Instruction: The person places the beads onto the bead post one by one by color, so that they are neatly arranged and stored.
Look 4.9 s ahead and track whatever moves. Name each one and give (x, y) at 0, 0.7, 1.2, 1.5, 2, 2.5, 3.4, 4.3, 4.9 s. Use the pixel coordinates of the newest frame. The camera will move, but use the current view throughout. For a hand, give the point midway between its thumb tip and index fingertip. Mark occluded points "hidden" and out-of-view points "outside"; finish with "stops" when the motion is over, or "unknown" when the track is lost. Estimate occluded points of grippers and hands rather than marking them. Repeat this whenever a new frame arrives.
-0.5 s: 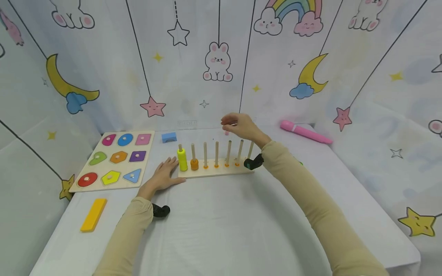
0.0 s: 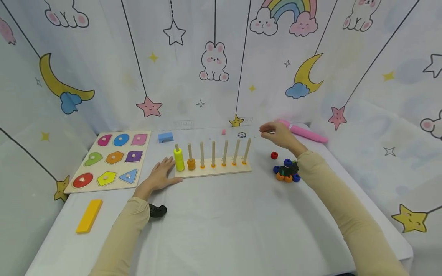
orange bead: (288, 179) (288, 179) (288, 178) (288, 179) (285, 167) (264, 136) (194, 138) (191, 160) (191, 160)
right hand: (261, 133) (284, 168) (287, 177) (288, 178) (286, 166) (265, 134) (193, 136) (187, 142) (232, 124)

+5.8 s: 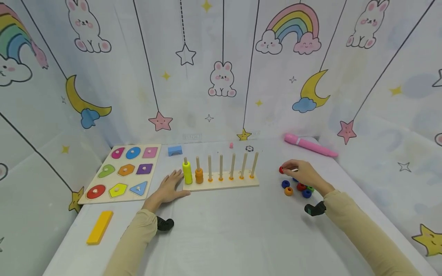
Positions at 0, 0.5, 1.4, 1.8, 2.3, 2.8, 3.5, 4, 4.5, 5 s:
orange bead: (289, 191) (288, 192) (289, 178) (274, 150) (239, 136) (199, 151) (198, 167) stops
right hand: (285, 170) (289, 188) (287, 175) (274, 149) (238, 135) (197, 150) (195, 153) (238, 135) (274, 150) (282, 166)

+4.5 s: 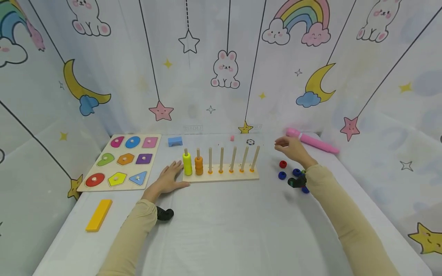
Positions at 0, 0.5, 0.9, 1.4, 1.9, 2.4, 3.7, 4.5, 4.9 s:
red bead: (282, 164) (283, 164) (283, 165) (274, 153) (249, 134) (224, 137) (210, 170) stops
right hand: (276, 145) (283, 162) (285, 165) (275, 152) (251, 133) (225, 135) (217, 142) (277, 138) (296, 154)

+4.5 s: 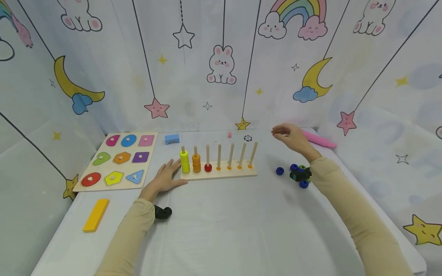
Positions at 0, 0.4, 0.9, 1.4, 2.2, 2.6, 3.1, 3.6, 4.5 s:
red bead: (299, 177) (299, 177) (299, 177) (298, 177) (287, 163) (273, 148) (241, 132) (213, 139) (208, 163)
right hand: (274, 134) (294, 150) (298, 170) (298, 176) (288, 161) (274, 146) (242, 131) (213, 134) (209, 137)

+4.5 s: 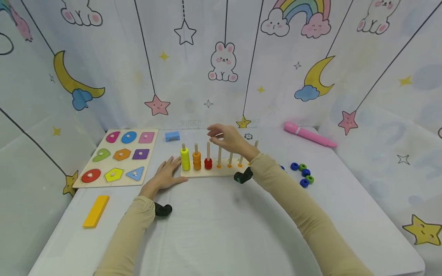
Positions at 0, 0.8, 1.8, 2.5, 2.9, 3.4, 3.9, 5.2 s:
green bead: hidden hidden (303, 167) (302, 167) (301, 163) (282, 140) (241, 132) (219, 164)
right hand: (210, 135) (265, 127) (305, 155) (301, 166) (301, 161) (281, 137) (242, 128) (223, 137)

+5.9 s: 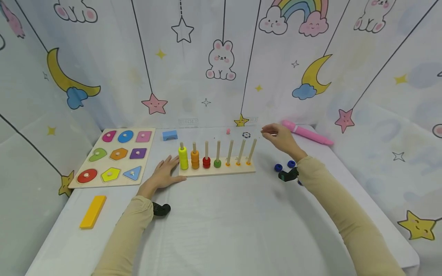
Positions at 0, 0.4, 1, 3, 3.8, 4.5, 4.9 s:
green bead: (308, 177) (308, 177) (308, 177) (310, 169) (250, 126) (219, 139) (217, 160)
right hand: (264, 133) (289, 145) (308, 163) (311, 167) (252, 126) (219, 139) (218, 139)

